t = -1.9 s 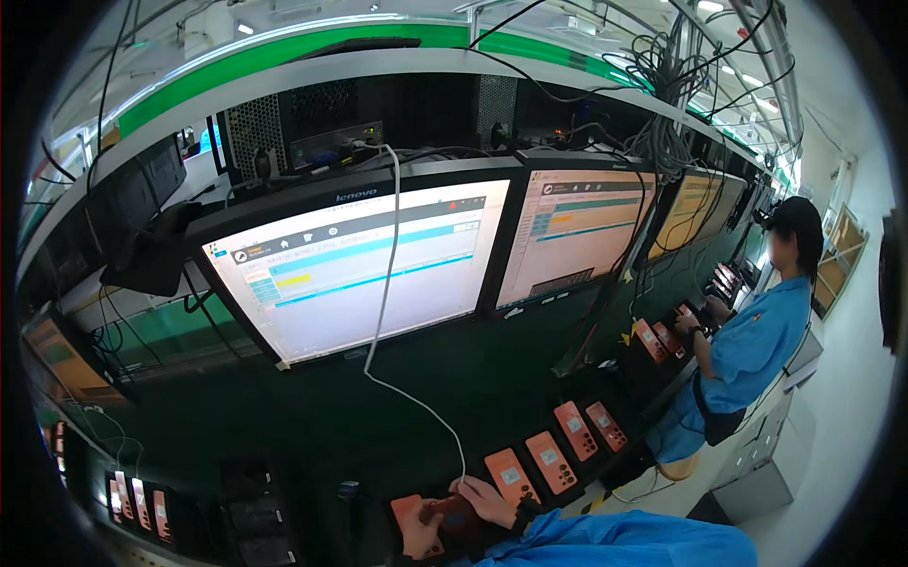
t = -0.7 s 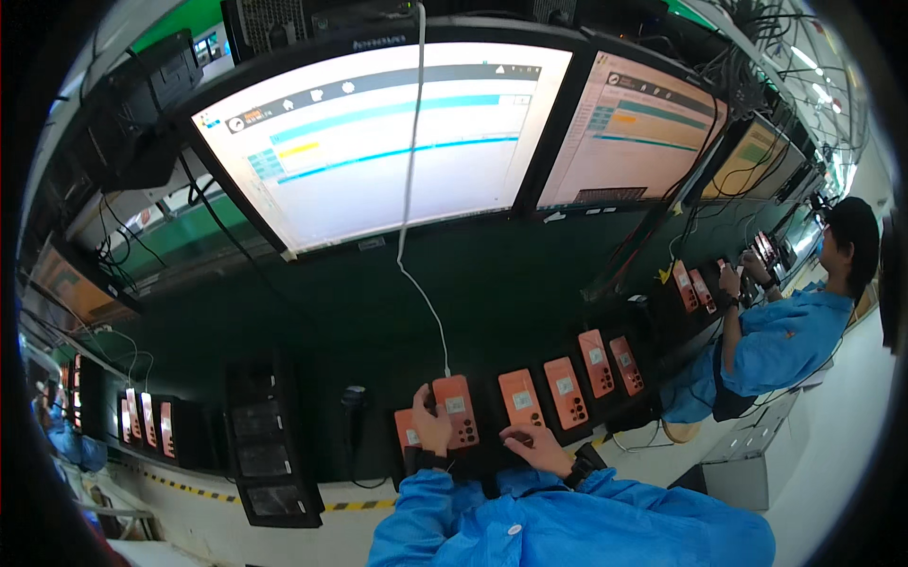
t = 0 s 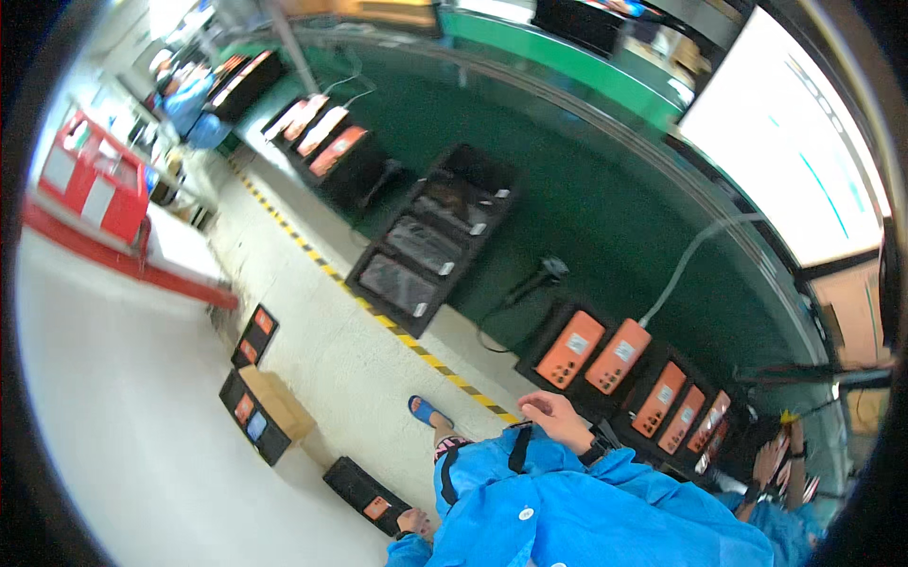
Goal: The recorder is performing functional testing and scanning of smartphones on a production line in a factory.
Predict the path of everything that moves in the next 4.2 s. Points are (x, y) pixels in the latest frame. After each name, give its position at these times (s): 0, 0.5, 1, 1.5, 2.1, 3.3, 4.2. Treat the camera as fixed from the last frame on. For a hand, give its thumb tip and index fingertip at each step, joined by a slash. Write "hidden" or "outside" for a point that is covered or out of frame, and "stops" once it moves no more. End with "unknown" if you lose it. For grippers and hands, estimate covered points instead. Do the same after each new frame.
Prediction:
orange smartphone: (324, 130) (324, 130) (324, 130) (324, 130) (335, 147) (325, 140) (325, 140)
black barcode scanner: (380, 181) (380, 181) (380, 181) (380, 181) (380, 181) hidden (349, 195)
white USB cable: hidden hidden (324, 29) (324, 29) (324, 23) (282, 36) (313, 33)
white USB cable: hidden hidden (334, 35) (334, 35) (374, 43) (413, 74) (370, 63)
left hand: (418, 510)/(421, 508) (337, 439)/(336, 435) (290, 383)/(293, 383) (260, 201)/(263, 198) (345, 116)/(344, 122) (329, 89)/(330, 85) (319, 154)/(320, 167)
right hand: (525, 409)/(520, 404) (500, 411)/(502, 415) (343, 301)/(351, 304) (302, 149)/(303, 156) (364, 124)/(364, 131) (421, 141)/(433, 143) (357, 175)/(358, 188)

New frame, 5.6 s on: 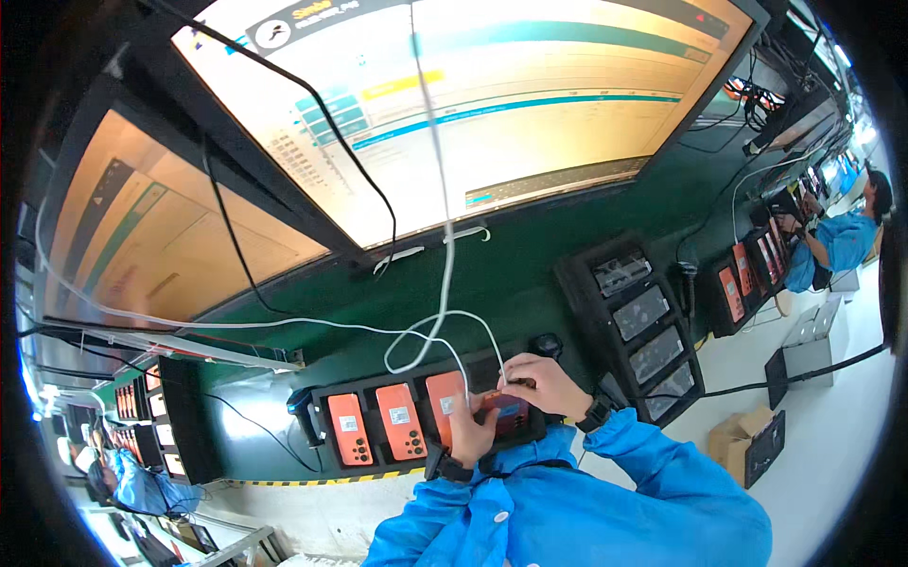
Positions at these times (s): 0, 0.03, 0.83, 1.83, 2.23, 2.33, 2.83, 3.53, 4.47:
orange smartphone: (350, 428) (350, 428) (350, 428) (350, 428) (350, 428) (344, 438) (340, 453) (334, 456) (366, 447)
orange smartphone: (501, 404) (501, 407) (502, 379) stops
black and blue barcode scanner: (304, 414) (304, 414) (304, 405) (333, 439) (303, 416) stops
white USB cable: (291, 322) (288, 324) (378, 261) (338, 268) (340, 267) (320, 278) (318, 296) (313, 297) (357, 316)
white USB cable: (448, 269) (453, 271) (398, 305) stops
left hand: (496, 410)/(478, 394) (496, 410)/(478, 394) (309, 416)/(290, 414) (342, 455)/(343, 465) (319, 425)/(298, 416) (335, 433)/(321, 419) (355, 449)/(348, 437) (347, 454)/(342, 443) (567, 500)/(570, 494)
right hand: (507, 386)/(506, 381) (507, 385)/(506, 380) (424, 400)/(422, 425) (353, 397)/(372, 414) (364, 413)/(380, 417) (364, 411)/(371, 419) (337, 438)/(340, 431) (330, 445)/(343, 438) (595, 532)/(587, 529)

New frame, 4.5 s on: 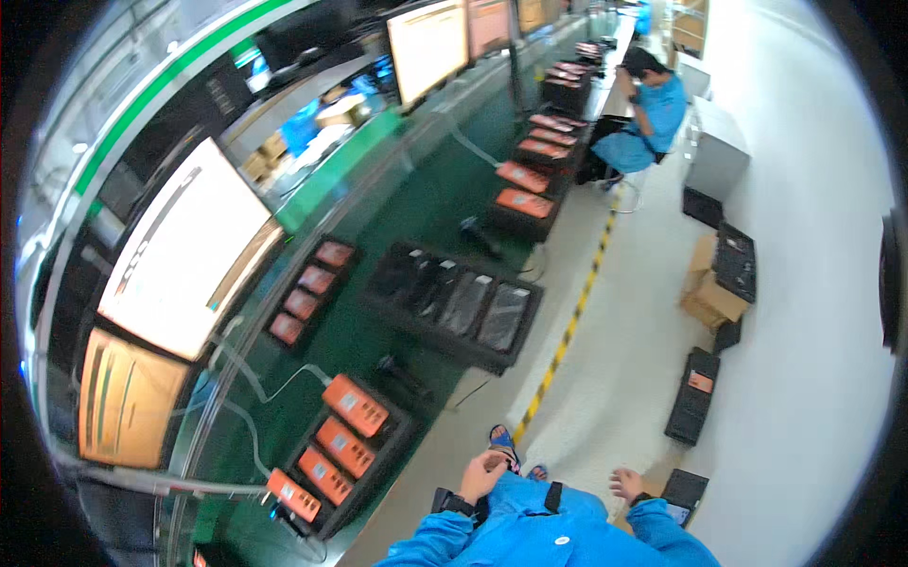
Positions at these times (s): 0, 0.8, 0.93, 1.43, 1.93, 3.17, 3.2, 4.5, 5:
left hand: (508, 466)/(510, 459) (612, 282)/(612, 281) (606, 267)/(605, 268) (589, 240)/(586, 241) (558, 206)/(554, 209) (550, 191)/(538, 205) (551, 188)/(539, 203) (542, 204)/(535, 212) (548, 201)/(538, 210)
right hand: (618, 470)/(611, 473) (670, 423)/(670, 424) (670, 396)/(670, 398) (681, 251)/(679, 255) (623, 219)/(623, 225) (597, 196)/(596, 201) (597, 197)/(595, 202) (592, 207)/(594, 214) (592, 197)/(594, 204)

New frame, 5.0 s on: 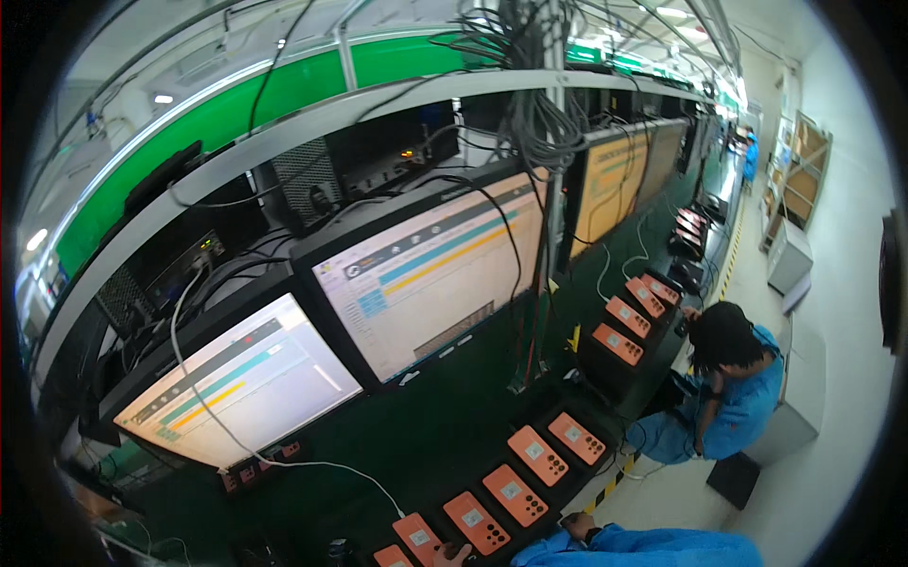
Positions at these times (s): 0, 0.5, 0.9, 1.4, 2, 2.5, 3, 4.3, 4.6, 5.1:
orange smartphone: (477, 522) (477, 522) (477, 522) (477, 522) (479, 522) (433, 487) (338, 440) (304, 446) stops
orange smartphone: (515, 495) (515, 495) (515, 495) (515, 495) (515, 494) (478, 466) (369, 426) (297, 447) stops
orange smartphone: (538, 455) (538, 455) (538, 459) (546, 465) (545, 461) (513, 441) (411, 409) (321, 433) stops
orange smartphone: (576, 438) (576, 438) (576, 438) (576, 438) (578, 434) (553, 422) (458, 397) (344, 417) stops
black foam phone tray: (528, 479) (528, 479) (528, 479) (528, 479) (533, 480) (501, 454) (394, 418) (310, 442) stops
black barcode scanner: hidden hidden hidden hidden hidden hidden hidden (539, 453) (548, 497) (546, 505)
black USB cable: hidden hidden (513, 408) (515, 424) (542, 448) (542, 448) hidden hidden hidden hidden
left hand: (468, 547)/(457, 542) (467, 543)/(463, 539) (465, 546)/(464, 544) (472, 547)/(460, 545) (468, 536)/(453, 539) (409, 564)/(418, 558) outside outside (458, 551)/(459, 547) (476, 536)/(478, 534)
right hand: (561, 521)/(564, 522) (569, 452)/(574, 451) (509, 435)/(517, 424) (522, 432)/(531, 436) (589, 487)/(589, 494) (553, 464)/(546, 465) (435, 426)/(435, 433) (546, 470)/(544, 470) (564, 520)/(564, 514) (559, 525)/(560, 522)

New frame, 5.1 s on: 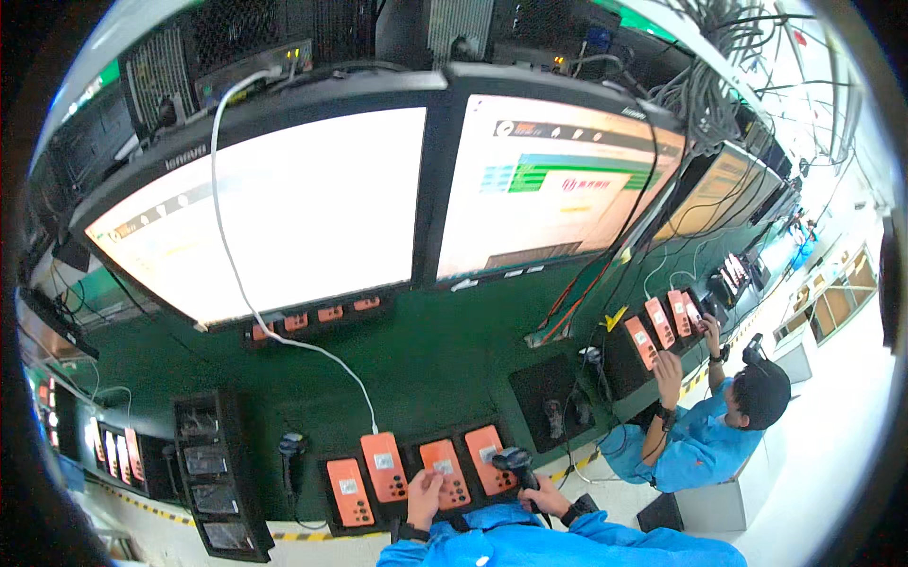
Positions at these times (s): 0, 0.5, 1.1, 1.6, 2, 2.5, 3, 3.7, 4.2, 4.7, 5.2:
orange smartphone: (384, 466) (384, 466) (384, 466) (384, 466) (384, 466) (387, 456) (401, 460) (429, 486) (394, 471) (390, 480) (390, 480)
orange smartphone: (490, 458) (490, 458) (493, 458) (495, 454) (492, 452) (486, 439) stops
black barcode scanner: (518, 469) (531, 451) (511, 417) stops
black barcode scanner: (291, 459) (291, 459) (291, 459) (291, 459) (291, 459) (291, 459) (291, 459) (291, 459) (291, 459) (298, 451) (319, 502)
white USB cable: (270, 333) (270, 333) (270, 333) (270, 333) (270, 333) (270, 333) (270, 333) (245, 353) (336, 324) (376, 368) (352, 368)
black USB cable: hidden hidden hidden (484, 385) (485, 405) hidden hidden hidden hidden hidden hidden
left hand: (439, 475)/(441, 474) (447, 471)/(445, 465) (487, 454)/(469, 443) (488, 461)/(481, 452) (485, 460)/(480, 451) (397, 438)/(374, 427) (401, 456)/(391, 448) (415, 488)/(412, 472) (404, 485)/(389, 470) (303, 464)/(286, 453) (341, 516)/(330, 510)
right hand: (520, 495)/(521, 492) (529, 472)/(526, 463) (516, 403)/(527, 386) (491, 422)/(491, 417) (496, 440)/(498, 429) (484, 399)/(490, 384) (429, 446)/(432, 430) (414, 457)/(410, 452) (454, 439)/(448, 443) (492, 475)/(485, 479) (475, 465)/(471, 474)

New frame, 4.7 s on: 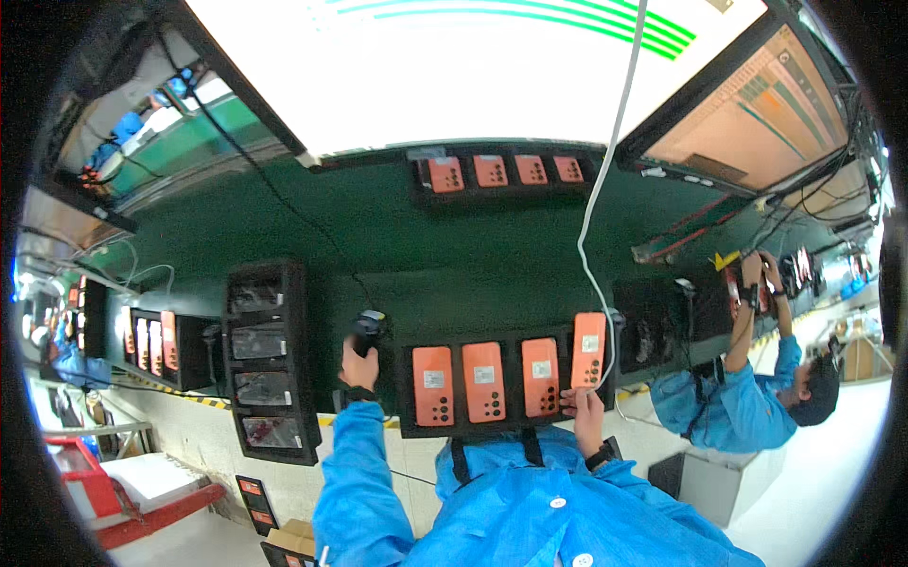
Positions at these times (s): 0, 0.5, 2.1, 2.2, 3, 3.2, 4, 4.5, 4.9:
black barcode scanner: (367, 335) (394, 399) (518, 405) (519, 400) (499, 397) (502, 397) (508, 400) (510, 394) (364, 335)
white USB cable: (582, 244) (547, 238) (500, 219) (508, 210) (491, 162) (485, 157) (501, 162) (479, 173) (478, 185)
left hand: (371, 350)/(353, 336) (417, 417)/(403, 409) (526, 409)/(512, 396) (522, 413)/(507, 399) (503, 419)/(482, 395) (504, 420)/(485, 396) (512, 428)/(500, 407) (508, 418)/(494, 402) (371, 352)/(351, 336)
right hand: (581, 390)/(570, 393) (565, 375)/(556, 385) (550, 358)/(546, 368) (549, 361)/(545, 371) (549, 365)/(544, 373) (548, 363)/(541, 370) (564, 359)/(557, 358) (550, 363)/(544, 358) (527, 351)/(540, 347)

